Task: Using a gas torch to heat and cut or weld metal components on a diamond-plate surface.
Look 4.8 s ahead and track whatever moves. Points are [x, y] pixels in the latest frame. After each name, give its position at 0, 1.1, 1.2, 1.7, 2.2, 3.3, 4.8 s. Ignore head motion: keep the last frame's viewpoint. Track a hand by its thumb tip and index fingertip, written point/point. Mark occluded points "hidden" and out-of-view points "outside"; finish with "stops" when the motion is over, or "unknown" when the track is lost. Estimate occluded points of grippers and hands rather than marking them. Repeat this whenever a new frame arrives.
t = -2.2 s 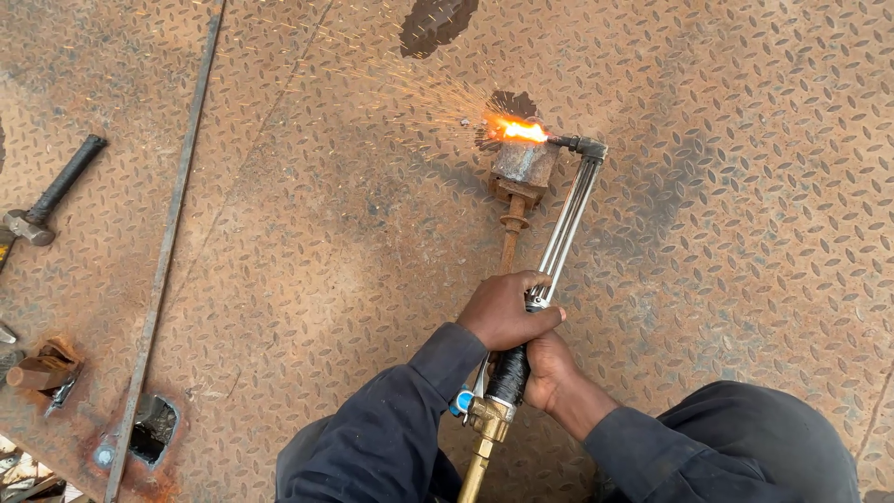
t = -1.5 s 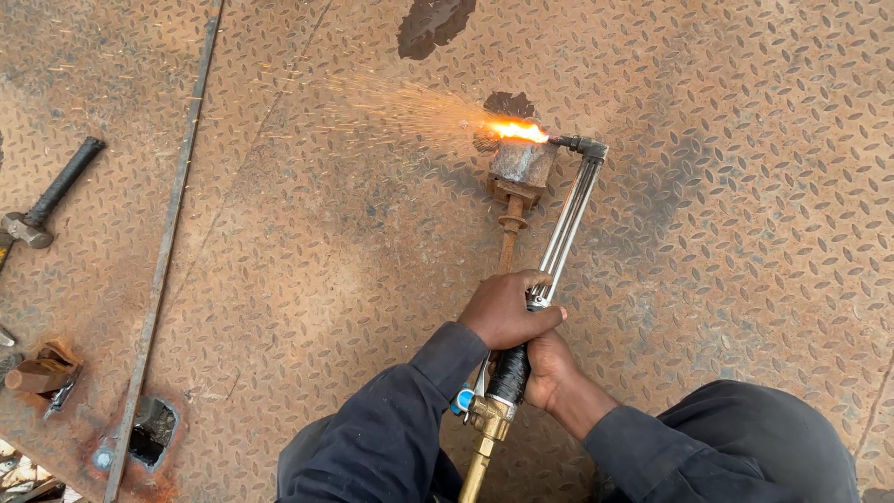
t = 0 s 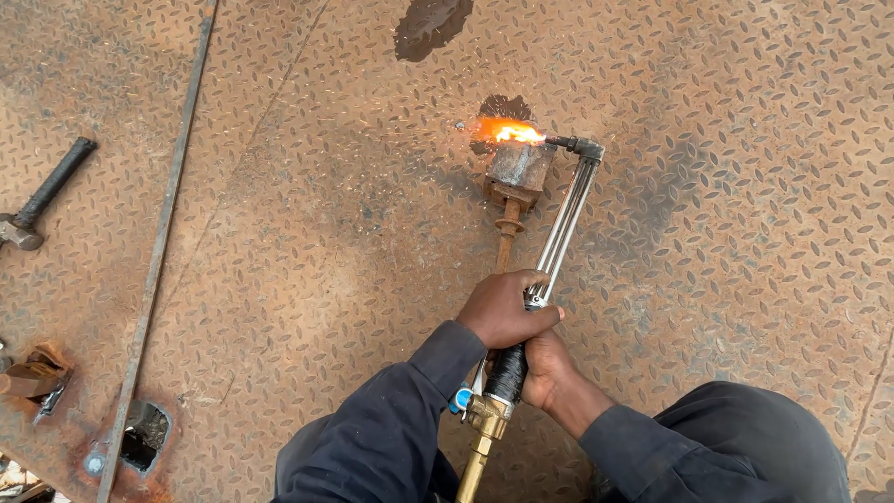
gas cutting torch: [539, 288] [533, 287] [532, 287] [532, 287] [531, 287] [575, 309] [595, 347]
rusty metal block with shaft and handle: [514, 189] [514, 189] [514, 189] [514, 189] [514, 189] [514, 189] [469, 177]
left hand: [560, 317]/[541, 284] [553, 315]/[535, 281] [554, 315]/[535, 281] [553, 316]/[534, 283] [551, 317]/[533, 280] [589, 328]/[582, 286] [478, 236]/[473, 241]
right hand: [514, 311]/[499, 323] [511, 313]/[495, 322] [511, 313]/[495, 320] [508, 313]/[494, 323] [508, 313]/[494, 322] [545, 338]/[528, 339] [554, 371]/[547, 375]

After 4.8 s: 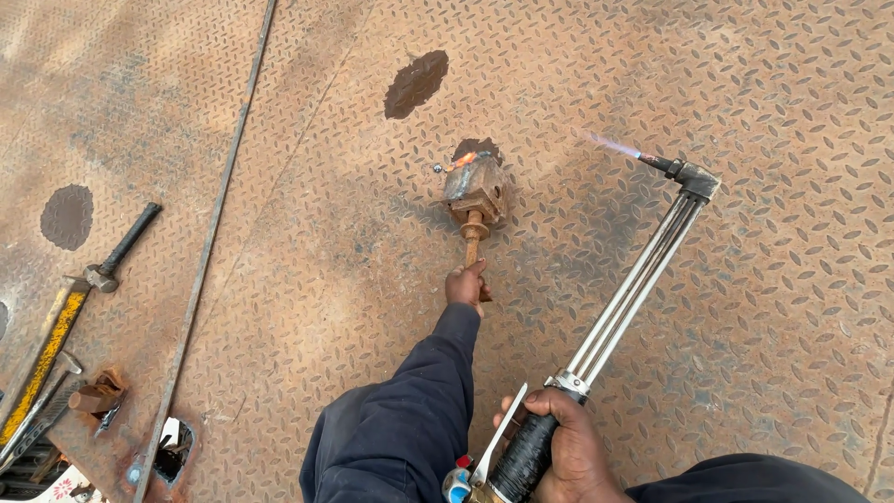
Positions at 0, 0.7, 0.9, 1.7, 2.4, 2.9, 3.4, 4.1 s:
gas cutting torch: [578, 372] [549, 371] [537, 368] [548, 282] [514, 298] [513, 300] [511, 306] [499, 314]
rusty metal block with shaft and handle: [475, 204] [450, 210] [457, 213] [484, 211] stops
left hand: [483, 261]/[481, 266] [440, 281]/[442, 286] [437, 291]/[436, 294] [554, 301]/[534, 274] [529, 328]/[510, 297] [525, 326]/[505, 325] [508, 313]/[509, 307] [504, 319]/[509, 290]
right hand: [534, 396]/[529, 400] [510, 400]/[507, 404] [500, 394]/[499, 398] [529, 292]/[518, 301] [496, 317]/[481, 324] [494, 326]/[482, 334] [492, 326]/[478, 336] [484, 331]/[465, 339]

